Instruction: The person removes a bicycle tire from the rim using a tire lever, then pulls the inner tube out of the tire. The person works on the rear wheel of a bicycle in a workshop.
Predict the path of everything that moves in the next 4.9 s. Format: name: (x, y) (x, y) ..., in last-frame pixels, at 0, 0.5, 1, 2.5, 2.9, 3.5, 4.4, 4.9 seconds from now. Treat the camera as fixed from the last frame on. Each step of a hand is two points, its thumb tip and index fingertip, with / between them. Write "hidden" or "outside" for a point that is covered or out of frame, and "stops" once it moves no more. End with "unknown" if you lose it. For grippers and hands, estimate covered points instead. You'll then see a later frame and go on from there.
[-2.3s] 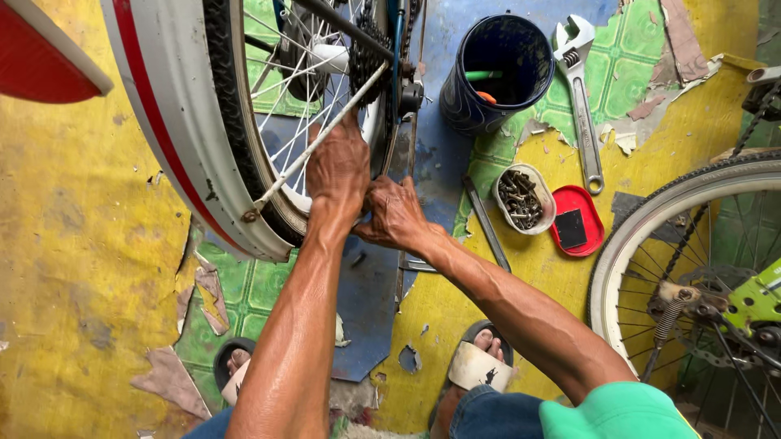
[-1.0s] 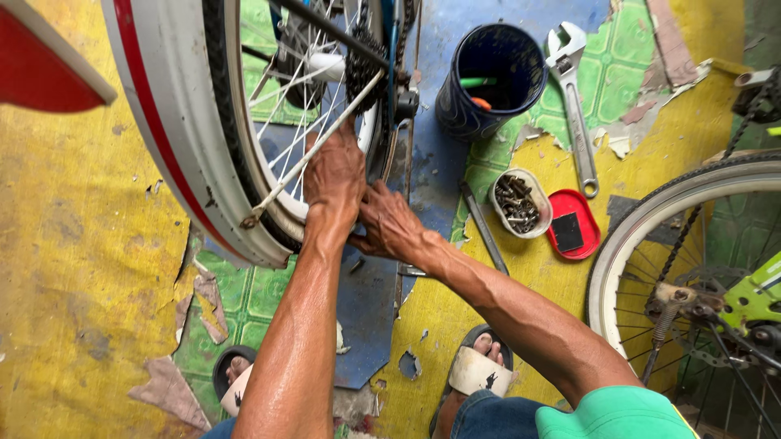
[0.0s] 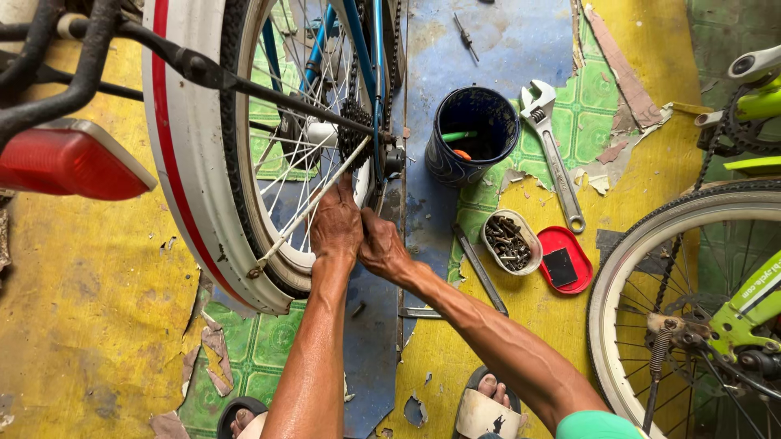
bicycle rear wheel with black tire: (305, 132) (306, 138) (307, 136) (289, 160) (282, 169) (287, 160) (286, 170) (275, 160)
black rubber inner tube: hidden hidden (361, 212) (344, 232) (333, 241) (336, 232) (326, 273) (354, 258)
left hand: (349, 175)/(346, 195) (342, 172)/(346, 196) (341, 177)/(335, 191) (348, 278)/(329, 250) (309, 337)/(295, 320) (326, 329)/(320, 321) (300, 329)/(291, 317) (298, 334)/(287, 318)
right hand: (352, 213)/(354, 213) (358, 261)/(360, 253) (347, 248)/(363, 228) (307, 303)/(307, 272) (311, 278)/(320, 269) (322, 249)/(325, 256) (303, 317)/(311, 308) (366, 236)/(361, 243)

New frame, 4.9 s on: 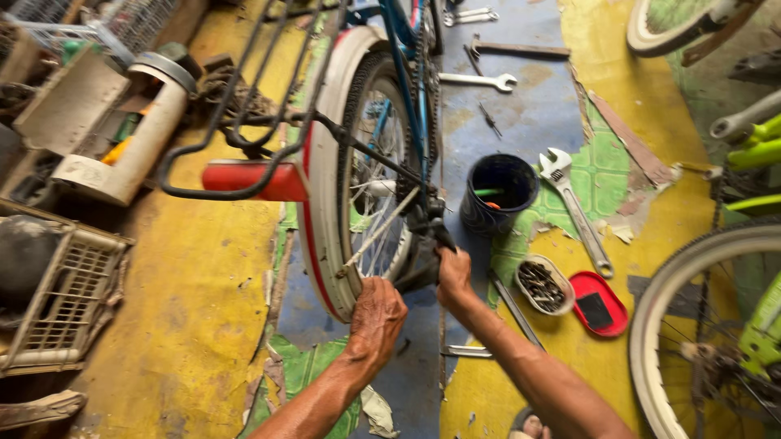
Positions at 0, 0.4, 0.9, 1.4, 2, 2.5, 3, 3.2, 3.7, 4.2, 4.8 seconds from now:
black rubber inner tube: (422, 259) (442, 267) (447, 263) (448, 250) (443, 250) (449, 254) (451, 252) (450, 254) (451, 258) stops
left hand: (384, 308)/(377, 296) (391, 315)/(390, 308) (393, 310)/(391, 300) (400, 312)/(397, 306) (403, 298)/(401, 274) (415, 287)/(407, 280) (415, 283)/(407, 283) (414, 284)/(406, 283) (415, 286)/(405, 281) (411, 293)/(400, 293) (391, 317)/(383, 301)
right hand: (431, 242)/(427, 248) (459, 229)/(459, 234) (435, 274)/(423, 268) (424, 264)/(431, 275) (434, 267)/(429, 272) (425, 283)/(420, 283) (434, 273)/(423, 290) (435, 272)/(423, 292) (428, 285)/(418, 291) (424, 292)/(416, 293) (420, 272)/(415, 283)

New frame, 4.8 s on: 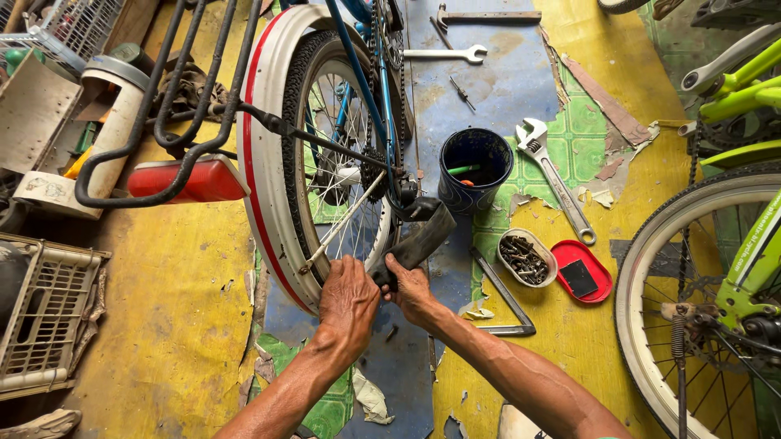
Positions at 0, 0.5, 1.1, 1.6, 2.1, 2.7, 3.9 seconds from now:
black rubber inner tube: (421, 239) (415, 249) (406, 270) (385, 256) (375, 259) (372, 239) (369, 238)
left hand: (358, 303)/(349, 288) (355, 299)/(347, 287) (379, 253)/(365, 232) (404, 271)/(398, 258) (388, 281)/(385, 269) (385, 234)/(358, 218) (371, 217)/(360, 212)
right hand: (387, 254)/(384, 266) (440, 205)/(451, 198) (390, 256)/(398, 252) (385, 226)/(392, 238) (371, 237)/(382, 248) (379, 259)/(392, 257) (375, 235)/(383, 238)

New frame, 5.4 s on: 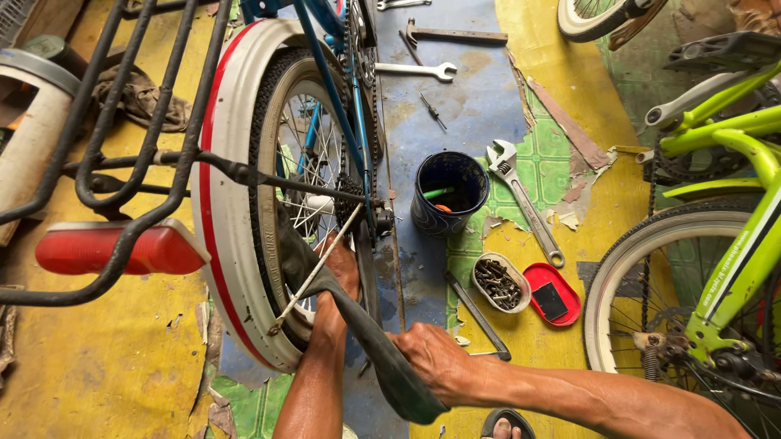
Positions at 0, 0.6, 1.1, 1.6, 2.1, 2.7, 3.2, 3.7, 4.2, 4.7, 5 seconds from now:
bicycle rear wheel with black tire: (315, 205) (316, 204) (317, 206) (326, 208) (329, 208) (331, 210) (326, 212) (335, 214) (332, 217) (333, 223) (331, 229)
black rubber inner tube: (376, 341) (342, 300) (324, 299) (372, 294) (409, 262) (410, 249) (398, 273) (430, 264) (414, 263) (403, 297) (389, 307)
left hand: (351, 264)/(341, 252) (362, 264)/(350, 252) (349, 301)/(359, 291) (403, 378)/(389, 368) (351, 360)/(338, 330) (351, 373)/(348, 354) (355, 358)/(351, 346) (334, 353)/(334, 331) (343, 355)/(343, 350) (344, 372)/(345, 360) (339, 374)/(339, 359)
right hand: (389, 374)/(393, 361) (374, 269)/(368, 261) (329, 302)/(334, 294) (386, 300)/(375, 295) (373, 303)/(364, 291) (394, 298)/(391, 296) (409, 273)/(404, 267) (369, 323)/(369, 315) (389, 305)/(394, 303) (423, 276)/(430, 271) (399, 297)/(403, 288)

